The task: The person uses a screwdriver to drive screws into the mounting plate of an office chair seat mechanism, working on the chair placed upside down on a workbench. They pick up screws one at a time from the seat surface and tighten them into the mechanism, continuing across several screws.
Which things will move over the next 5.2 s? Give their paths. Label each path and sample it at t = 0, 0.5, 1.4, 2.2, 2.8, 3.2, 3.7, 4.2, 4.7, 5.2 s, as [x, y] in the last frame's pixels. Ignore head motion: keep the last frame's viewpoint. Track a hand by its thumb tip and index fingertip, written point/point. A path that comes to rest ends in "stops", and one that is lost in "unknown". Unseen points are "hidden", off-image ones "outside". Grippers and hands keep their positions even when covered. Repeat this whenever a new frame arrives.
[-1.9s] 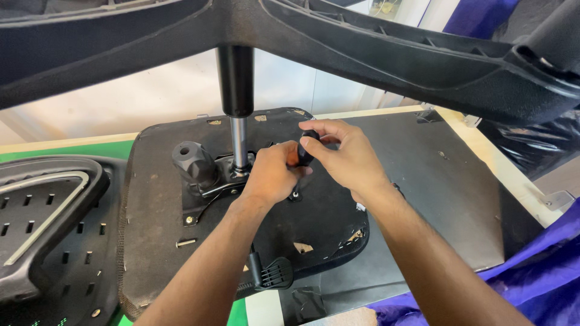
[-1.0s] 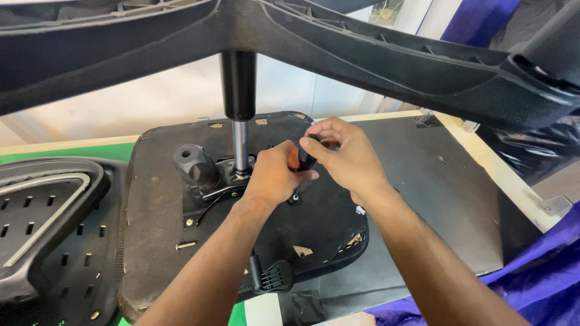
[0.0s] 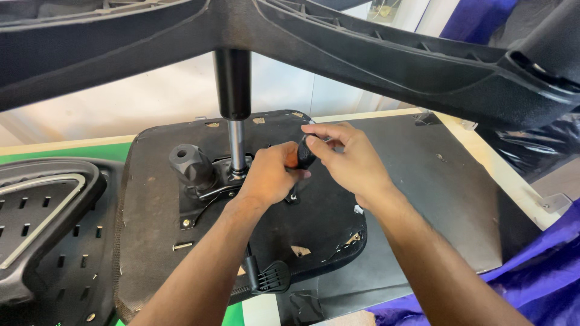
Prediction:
left hand: [307, 176]/[300, 164] [308, 176]/[300, 159] [308, 177]/[301, 161] [311, 176]/[292, 164] [316, 175]/[293, 162] [310, 177]/[305, 156] [316, 179]/[298, 157] [312, 173]/[298, 162] [312, 174]/[298, 165] [313, 171]/[307, 149]

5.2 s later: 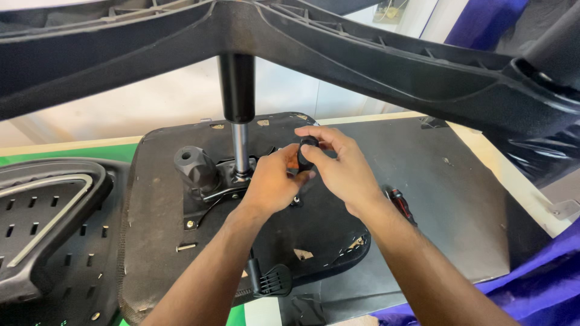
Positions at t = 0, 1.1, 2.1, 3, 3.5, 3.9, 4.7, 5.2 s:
left hand: [315, 174]/[310, 152] [312, 170]/[294, 158] [312, 171]/[305, 157] [312, 175]/[295, 162] [309, 176]/[300, 161] [309, 175]/[306, 154] [307, 175]/[292, 162] [307, 177]/[298, 159]
right hand: [304, 150]/[296, 133] [298, 142]/[305, 134] [303, 140]/[307, 130] [299, 148]/[303, 137] [296, 141]/[304, 132] [297, 141]/[295, 129] [299, 141]/[299, 126] [302, 140]/[291, 131]

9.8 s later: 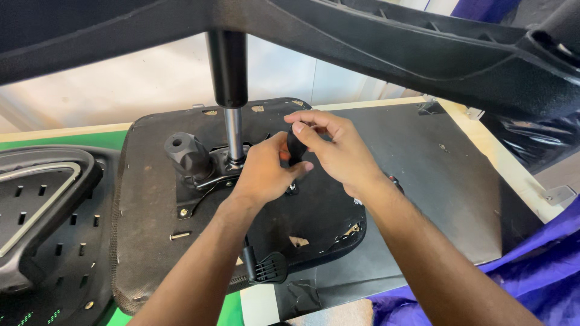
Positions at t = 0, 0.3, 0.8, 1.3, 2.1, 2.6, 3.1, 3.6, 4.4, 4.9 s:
left hand: [308, 170]/[290, 156] [308, 167]/[288, 160] [303, 165]/[287, 159] [306, 165]/[301, 151] [309, 164]/[287, 159] [308, 165]/[288, 159] [307, 165]/[289, 158] [306, 168]/[293, 153] [310, 167]/[288, 162] [307, 171]/[287, 157]
right hand: [297, 129]/[287, 122] [293, 129]/[295, 122] [298, 128]/[293, 109] [299, 128]/[288, 116] [293, 133]/[288, 119] [297, 129]/[294, 118] [303, 129]/[297, 110] [305, 127]/[292, 119] [300, 126]/[289, 118] [298, 131]/[293, 126]

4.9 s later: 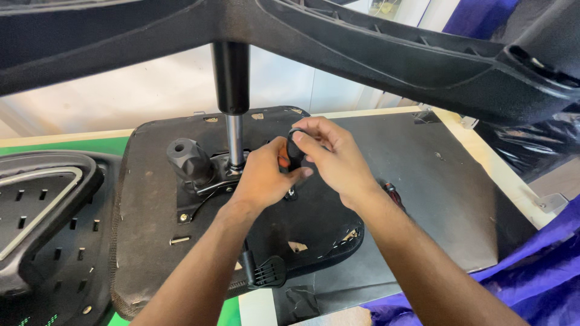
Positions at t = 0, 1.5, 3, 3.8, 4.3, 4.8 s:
right hand: [297, 137]/[292, 133] [292, 137]/[289, 127] [289, 139]/[286, 129] [296, 134]/[283, 126] [293, 134]/[292, 131] [290, 138]/[284, 124]

